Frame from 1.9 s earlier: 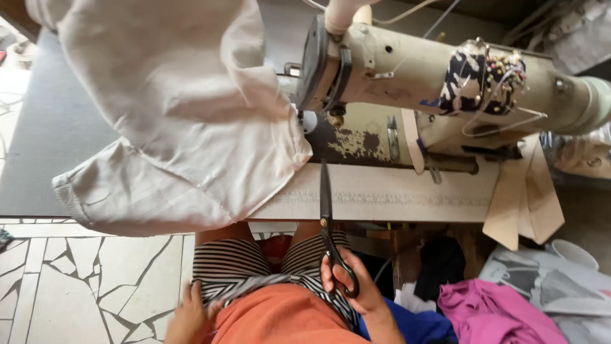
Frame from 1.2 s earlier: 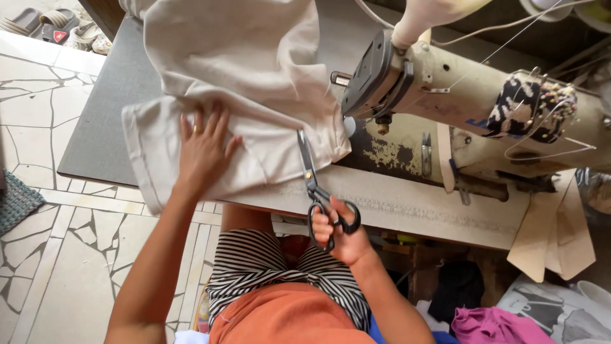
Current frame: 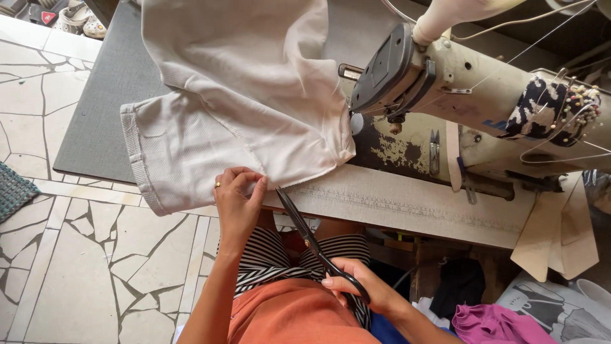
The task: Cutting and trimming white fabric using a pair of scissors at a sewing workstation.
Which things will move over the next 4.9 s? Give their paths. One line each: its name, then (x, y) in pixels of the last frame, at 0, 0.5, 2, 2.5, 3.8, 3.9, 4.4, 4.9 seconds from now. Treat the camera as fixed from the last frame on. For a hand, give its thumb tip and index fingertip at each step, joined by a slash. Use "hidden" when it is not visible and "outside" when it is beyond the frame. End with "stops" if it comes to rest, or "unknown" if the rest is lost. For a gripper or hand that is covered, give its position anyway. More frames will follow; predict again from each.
black tailor's scissors: (311, 245) (304, 239) (293, 257) (289, 258) (285, 256) stops
white shirt: (246, 98) (243, 96) (241, 115) (237, 115) stops
left hand: (266, 179)/(264, 181) (253, 191)/(256, 193) (263, 190)/(263, 197) (260, 192)/(261, 202) stops
right hand: (322, 281)/(334, 287) (311, 278)/(320, 283) (298, 298)/(304, 300) (292, 299)/(299, 302) (285, 299)/(295, 303) stops

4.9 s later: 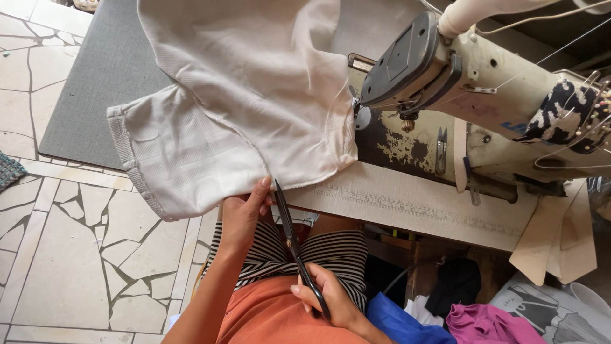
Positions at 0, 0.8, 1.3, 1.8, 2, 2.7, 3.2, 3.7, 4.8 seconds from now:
black tailor's scissors: (292, 244) (302, 262) (299, 256) (291, 249) (290, 248) (290, 247) (299, 253) (299, 252) (292, 242)
left hand: (267, 179)/(270, 195) (259, 186)/(265, 200) (260, 185)/(260, 199) (261, 184)/(265, 195) (261, 184)/(266, 193) (264, 184)/(265, 191) (259, 187)/(263, 198) (258, 190)/(262, 201) (265, 206)/(264, 231)
right hand: (292, 287)/(301, 291) (310, 307)/(319, 307) (306, 300)/(321, 304) (292, 293)/(302, 298) (289, 292)/(300, 297) (292, 290)/(302, 294) (305, 297)/(321, 298) (304, 294)/(320, 293) (294, 285)/(309, 285)

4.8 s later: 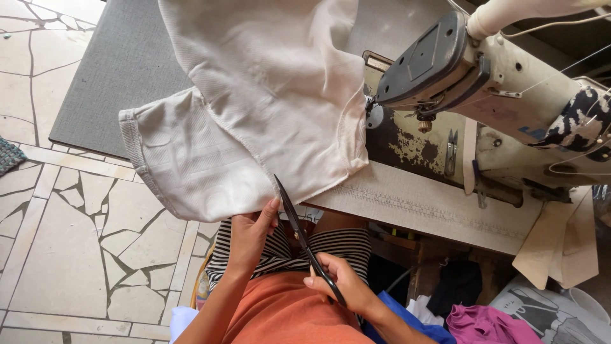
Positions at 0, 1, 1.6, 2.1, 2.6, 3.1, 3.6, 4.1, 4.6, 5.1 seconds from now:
black tailor's scissors: (302, 237) (299, 224) (298, 216) (295, 211) (292, 207) (292, 200) (287, 189) (290, 188) (284, 178) (279, 174)
left hand: (277, 200)/(275, 225) (276, 201)/(277, 221) (274, 201)/(269, 226) (275, 205)/(276, 222) (275, 206)/(270, 228) (275, 208)/(271, 231) (276, 210)/(273, 232) (276, 212)/(274, 232) stops
right hand: (303, 280)/(318, 281) (303, 267)/(318, 266) (304, 259)/(319, 256) (301, 254)/(315, 251) (300, 250)/(313, 246) (301, 245)/(316, 240) (299, 231)/(309, 227) (308, 228)/(318, 227) (298, 219)/(309, 214) (296, 212)/(310, 209)

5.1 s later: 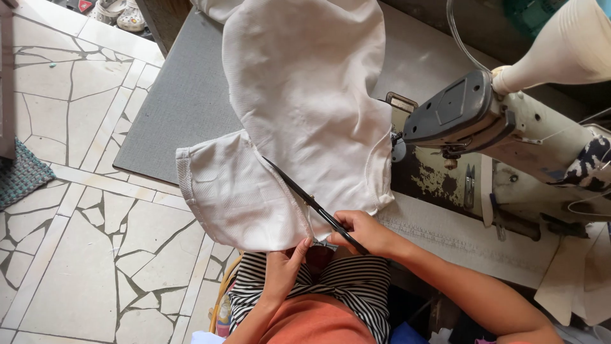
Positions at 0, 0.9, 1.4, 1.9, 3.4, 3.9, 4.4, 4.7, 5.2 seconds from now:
black tailor's scissors: (311, 203) (306, 200) (312, 199) (325, 212) (324, 206) (329, 209) stops
white shirt: (296, 126) (298, 129) (298, 124) (314, 122) (314, 122) (312, 124) stops
left hand: (308, 241)/(308, 256) (320, 254)/(318, 254) (258, 131)/(250, 135) (281, 123)/(272, 116) (269, 174)/(274, 156) (269, 180)/(268, 158) (250, 177)/(251, 163) (258, 181)/(250, 160) (258, 183)/(250, 163)
right hand: (327, 239)/(340, 237) (319, 238)/(334, 236) (321, 241)/(330, 239) (330, 254)/(342, 251) (340, 245)/(358, 239) (355, 245)/(361, 240) (339, 243)/(354, 235) (344, 242)/(357, 234) (347, 245)/(361, 238)

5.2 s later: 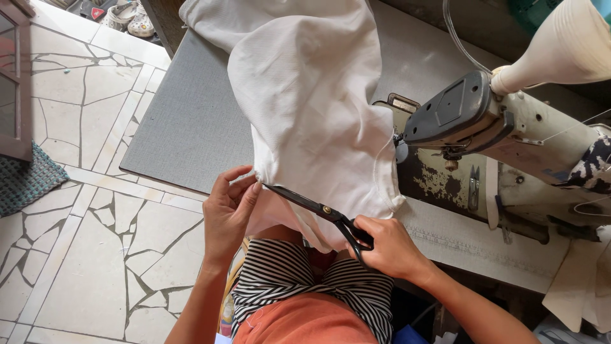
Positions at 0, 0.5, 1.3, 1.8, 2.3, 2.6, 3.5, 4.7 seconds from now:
black tailor's scissors: (328, 212) (330, 217) (340, 232) (370, 185) (351, 257) (341, 268) (334, 253) (331, 247)
left hand: (257, 186)/(248, 166) (261, 187)/(255, 171) (265, 93)/(270, 61) (281, 168)/(272, 148) (300, 200)/(303, 198) (296, 200)/(307, 201) (314, 215)/(311, 208) (304, 219)/(308, 221)
right hand: (346, 248)/(360, 241) (347, 250)/(360, 246) (357, 264)/(372, 273) (381, 208)/(381, 217) (357, 301)/(361, 302) (345, 308)/(359, 311) (333, 290)/(342, 294) (335, 289)/(344, 294)

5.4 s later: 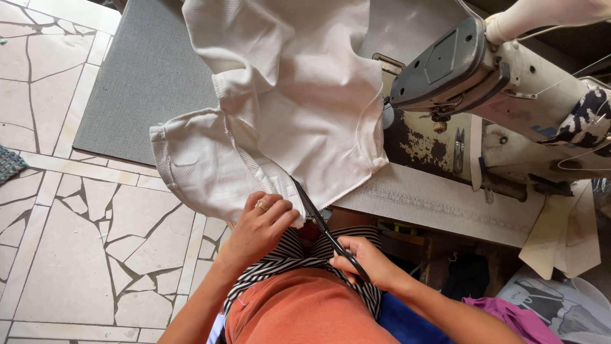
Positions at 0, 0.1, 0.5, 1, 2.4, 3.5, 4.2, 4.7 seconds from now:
black tailor's scissors: (323, 227) (323, 227) (324, 222) (317, 213) (305, 195) (298, 187) (293, 184) (302, 191)
white shirt: (279, 110) (280, 111) (281, 108) (284, 111) (280, 108) (277, 105) (276, 102) (284, 99)
left hand: (294, 215)/(292, 215) (301, 228)/(296, 209) (279, 176)/(290, 137) (276, 191)/(278, 129) (261, 165)/(256, 119) (262, 174)/(252, 106) (216, 126)/(217, 116) (237, 142)/(223, 122)
right hand: (329, 261)/(340, 262) (330, 261)/(342, 262) (334, 262)/(346, 264) (327, 256)/(336, 254) (326, 236)/(334, 234) (316, 226)/(325, 224) (310, 219)/(319, 218) (319, 232)/(327, 230)

